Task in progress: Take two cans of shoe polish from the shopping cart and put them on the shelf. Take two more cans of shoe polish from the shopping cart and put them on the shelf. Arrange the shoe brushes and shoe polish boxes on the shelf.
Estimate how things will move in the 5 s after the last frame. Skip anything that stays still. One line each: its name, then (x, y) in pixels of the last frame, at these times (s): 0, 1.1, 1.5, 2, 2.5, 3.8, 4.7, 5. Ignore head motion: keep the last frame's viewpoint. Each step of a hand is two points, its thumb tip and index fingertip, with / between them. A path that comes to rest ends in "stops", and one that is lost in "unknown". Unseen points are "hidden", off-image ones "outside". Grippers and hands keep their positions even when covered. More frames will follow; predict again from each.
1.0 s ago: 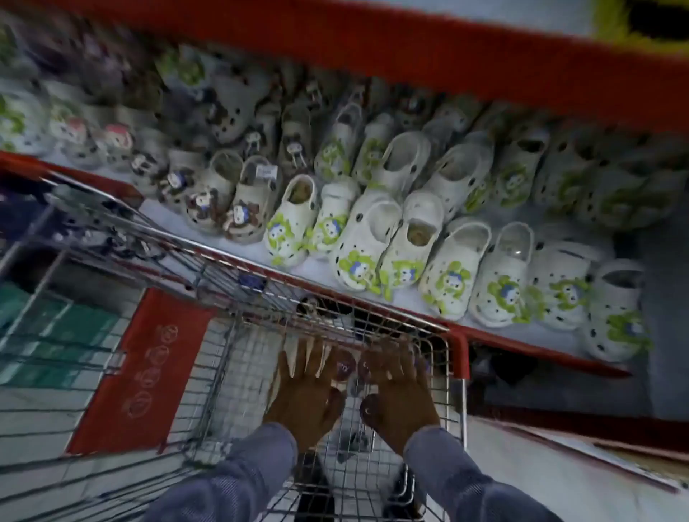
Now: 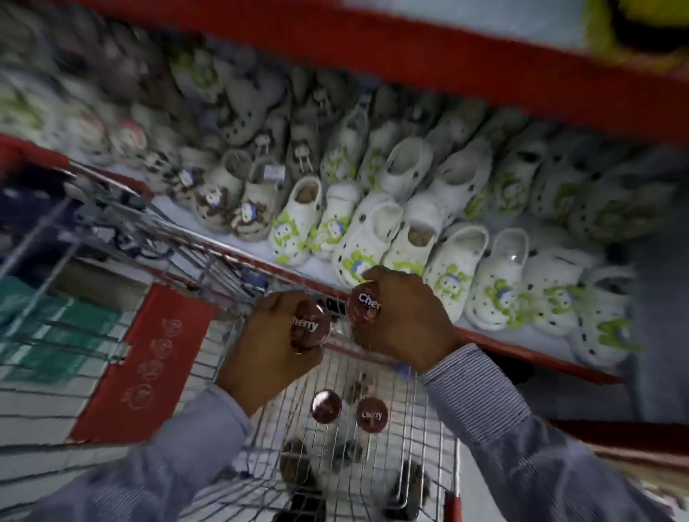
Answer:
round dark red Cherry polish tin: (308, 324) outside outside outside outside outside outside outside
round dark red Cherry polish tin: (367, 302) outside outside outside outside outside outside outside
round dark red Cherry polish tin: (326, 406) (326, 406) (326, 406) (326, 406) hidden outside (439, 15) (439, 15)
round dark red Cherry polish tin: (371, 414) (371, 414) (371, 414) (371, 414) hidden outside (513, 33) (513, 33)
left hand: (320, 348)/(308, 299) outside outside (363, 339)/(356, 272) (333, 429)/(343, 381) outside outside outside
right hand: (353, 334)/(364, 284) outside outside (405, 335)/(420, 267) (369, 430)/(362, 387) outside outside outside

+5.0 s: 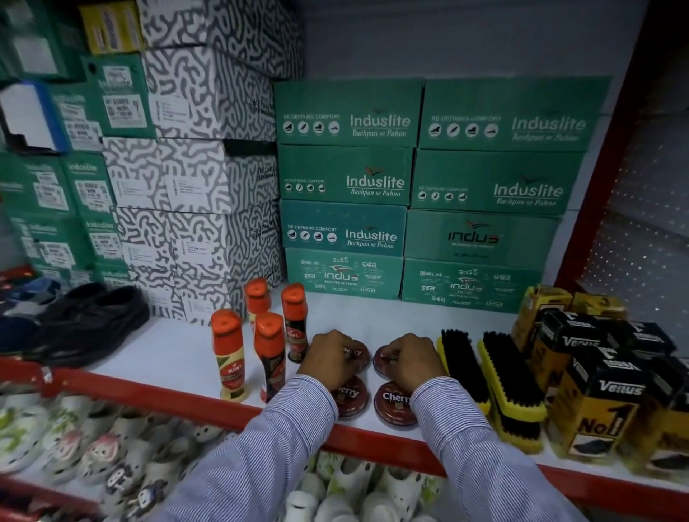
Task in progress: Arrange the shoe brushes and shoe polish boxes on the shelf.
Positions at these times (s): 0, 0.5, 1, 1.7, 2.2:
left hand: (364, 361)/(369, 351) (361, 404)/(359, 379) (357, 411)/(362, 385) (357, 409)/(359, 386) (465, 401)/(468, 353)
right hand: (385, 366)/(377, 365) (388, 411)/(387, 390) (378, 409)/(380, 389) (380, 410)/(380, 390) (518, 390)/(496, 384)

